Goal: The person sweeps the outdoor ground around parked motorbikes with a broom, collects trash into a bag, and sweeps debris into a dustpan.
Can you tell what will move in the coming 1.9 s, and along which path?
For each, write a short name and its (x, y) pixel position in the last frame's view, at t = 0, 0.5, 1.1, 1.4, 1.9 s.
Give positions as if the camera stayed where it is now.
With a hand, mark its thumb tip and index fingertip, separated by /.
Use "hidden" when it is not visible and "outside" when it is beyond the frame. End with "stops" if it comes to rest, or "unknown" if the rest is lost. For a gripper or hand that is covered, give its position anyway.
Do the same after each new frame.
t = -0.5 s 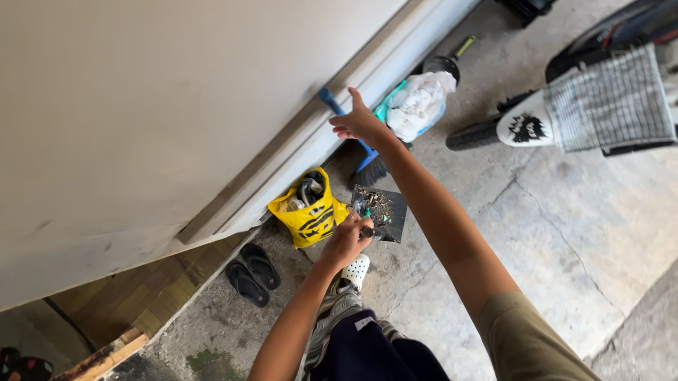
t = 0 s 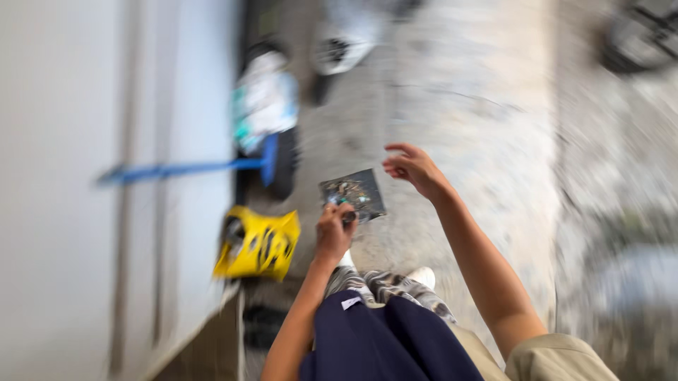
black long-handled dustpan: (353, 197) (578, 242) outside outside outside
left hand: (359, 217)/(354, 213) (559, 239)/(556, 235) outside outside outside
right hand: (390, 158)/(386, 148) (668, 309)/(661, 298) outside outside outside

